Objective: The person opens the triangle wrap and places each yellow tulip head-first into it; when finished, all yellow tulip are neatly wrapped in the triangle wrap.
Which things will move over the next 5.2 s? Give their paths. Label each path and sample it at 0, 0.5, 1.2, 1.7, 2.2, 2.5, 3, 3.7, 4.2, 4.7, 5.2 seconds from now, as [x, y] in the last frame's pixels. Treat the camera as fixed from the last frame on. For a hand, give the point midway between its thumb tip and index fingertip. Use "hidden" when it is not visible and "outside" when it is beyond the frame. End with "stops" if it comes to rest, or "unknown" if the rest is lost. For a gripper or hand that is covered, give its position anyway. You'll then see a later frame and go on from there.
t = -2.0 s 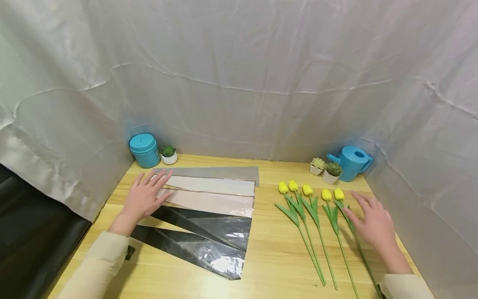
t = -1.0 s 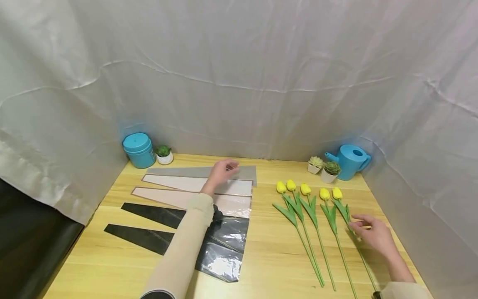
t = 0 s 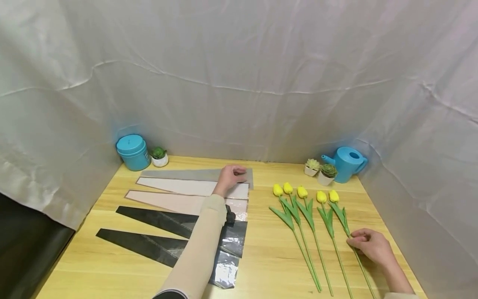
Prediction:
yellow tulip: [350, 238] [350, 238] [350, 238] [350, 238] [350, 238] [350, 238] [350, 238] [349, 236] [352, 231] [349, 216] [324, 197]
left hand: [248, 174] [248, 174] [250, 175] [249, 175] [250, 173] [252, 173] [251, 174] [249, 170] [247, 162] stops
right hand: [350, 238] [349, 239] [350, 239] [350, 239] [350, 239] [350, 239] [350, 239] [350, 239] [354, 234] [348, 215] [324, 197]

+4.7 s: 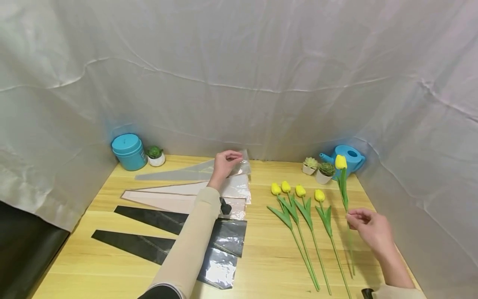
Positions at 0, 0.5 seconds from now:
yellow tulip: [347, 215] [323, 196]
right hand: [346, 213] [322, 196]

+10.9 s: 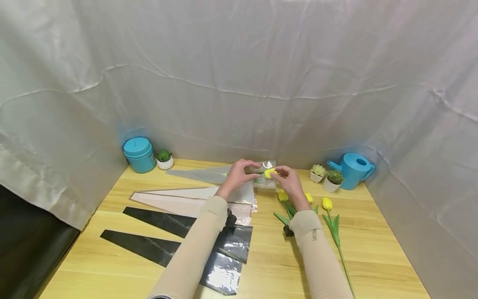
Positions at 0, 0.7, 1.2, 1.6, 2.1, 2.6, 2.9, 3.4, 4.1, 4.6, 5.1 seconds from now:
grey triangular flower sleeve: [225, 175] [226, 175] [228, 175] [229, 175] [230, 175] [230, 175] [229, 174] [241, 174] stops
left hand: [262, 171] [261, 172] [264, 172] [263, 171] [264, 171] [263, 172] [259, 171] [250, 170] [236, 174] [239, 179] [252, 194]
right hand: [273, 171] [274, 171] [271, 171] [272, 170] [279, 165] [278, 169] [279, 169] [281, 167] [282, 171] [288, 170] [319, 184]

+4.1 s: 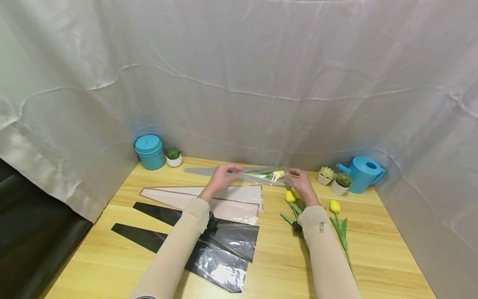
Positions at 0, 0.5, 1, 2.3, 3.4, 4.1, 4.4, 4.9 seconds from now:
yellow tulip: [347, 252] [347, 252] [347, 252] [346, 251] [345, 250] [343, 248] [340, 247] [341, 243]
left hand: [244, 173] [247, 178] [259, 194] [259, 196] [258, 193] stops
right hand: [289, 172] [296, 171] [327, 186] [344, 246] [345, 246] [343, 246] [340, 246] [342, 240]

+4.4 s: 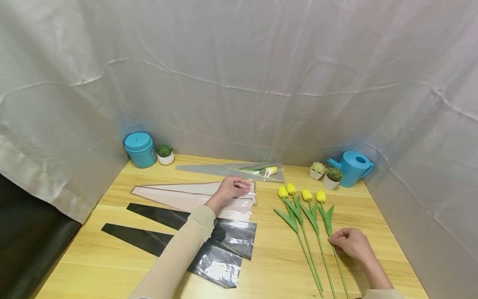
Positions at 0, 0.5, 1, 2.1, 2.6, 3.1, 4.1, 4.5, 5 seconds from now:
yellow tulip: [331, 239] [332, 235] [331, 221] [311, 188] [302, 178] [294, 179] [272, 182] [265, 182] [264, 184]
right hand: [332, 240] [334, 234] [332, 218] [312, 187] [303, 177] [295, 178] [272, 182] [266, 183] [264, 187]

